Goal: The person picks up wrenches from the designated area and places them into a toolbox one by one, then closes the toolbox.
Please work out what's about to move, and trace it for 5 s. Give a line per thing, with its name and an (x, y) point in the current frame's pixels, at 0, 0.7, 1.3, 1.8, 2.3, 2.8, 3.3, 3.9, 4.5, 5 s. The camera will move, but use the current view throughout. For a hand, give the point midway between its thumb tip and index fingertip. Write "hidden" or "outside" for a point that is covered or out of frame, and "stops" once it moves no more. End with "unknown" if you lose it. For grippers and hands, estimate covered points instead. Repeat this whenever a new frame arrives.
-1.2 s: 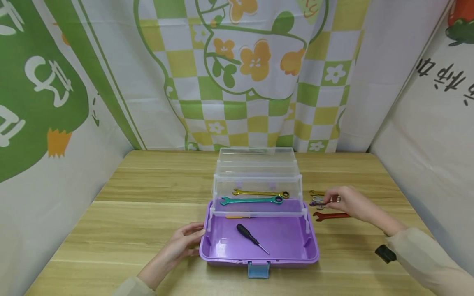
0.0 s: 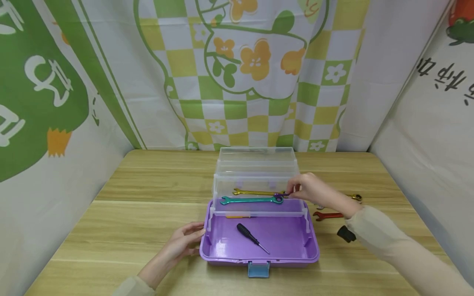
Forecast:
purple wrench: (290, 195) (270, 194) (262, 202) (262, 205) (262, 205) (261, 204) (263, 204) (268, 204) stops
right hand: (281, 195) (261, 195) (252, 203) (252, 206) (250, 205) (248, 204) (250, 201) (257, 196) (275, 194) (297, 197)

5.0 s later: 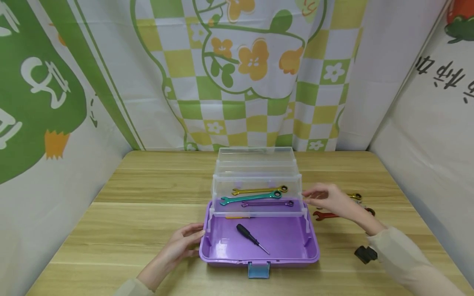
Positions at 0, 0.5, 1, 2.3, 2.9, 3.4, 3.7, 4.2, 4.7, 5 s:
right hand: (296, 197) (309, 201) (316, 206) (320, 212) (320, 214) (320, 214) (320, 213) (320, 214) (322, 211) (321, 207)

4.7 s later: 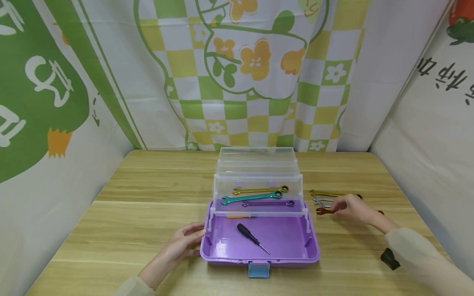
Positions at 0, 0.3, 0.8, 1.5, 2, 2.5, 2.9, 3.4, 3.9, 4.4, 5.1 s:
red wrench: (341, 211) (340, 207) (334, 199) (312, 196) (293, 194) (274, 192) (266, 193) (258, 200) (252, 204) (250, 208) (249, 209)
right hand: (323, 212) (322, 208) (318, 200) (296, 198) (277, 197) (261, 194) (251, 194) (243, 199) (239, 204) (237, 207) (236, 208)

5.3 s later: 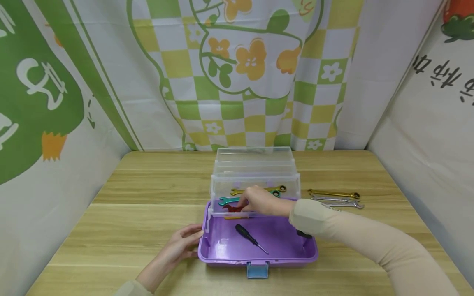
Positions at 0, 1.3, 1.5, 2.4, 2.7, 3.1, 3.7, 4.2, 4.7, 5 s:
red wrench: (247, 210) (258, 210) stops
silver wrench: (341, 206) (341, 206) (341, 206) (341, 206) (341, 206) (341, 206) (341, 206) (341, 206) (328, 205) (329, 205)
right hand: (233, 209) (243, 201) (246, 201) (276, 195) (289, 193) (305, 195) (317, 199) stops

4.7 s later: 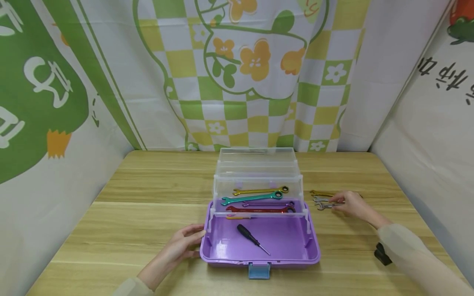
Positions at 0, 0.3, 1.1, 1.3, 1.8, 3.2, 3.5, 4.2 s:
silver wrench: (333, 206) (333, 207) (333, 206) (333, 206) (333, 206) (334, 202) (333, 197) (334, 177)
right hand: (322, 204) (321, 204) (320, 205) (320, 204) (320, 205) (323, 203) (323, 197) (321, 178)

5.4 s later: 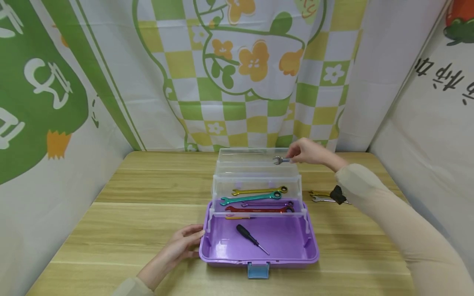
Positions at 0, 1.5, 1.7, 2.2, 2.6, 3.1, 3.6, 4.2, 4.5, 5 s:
silver wrench: (293, 160) (259, 171) (258, 173) stops
right hand: (281, 160) (245, 169) (243, 171) (242, 174) (242, 174) (242, 175) (243, 173) (255, 165) (267, 164) (295, 168)

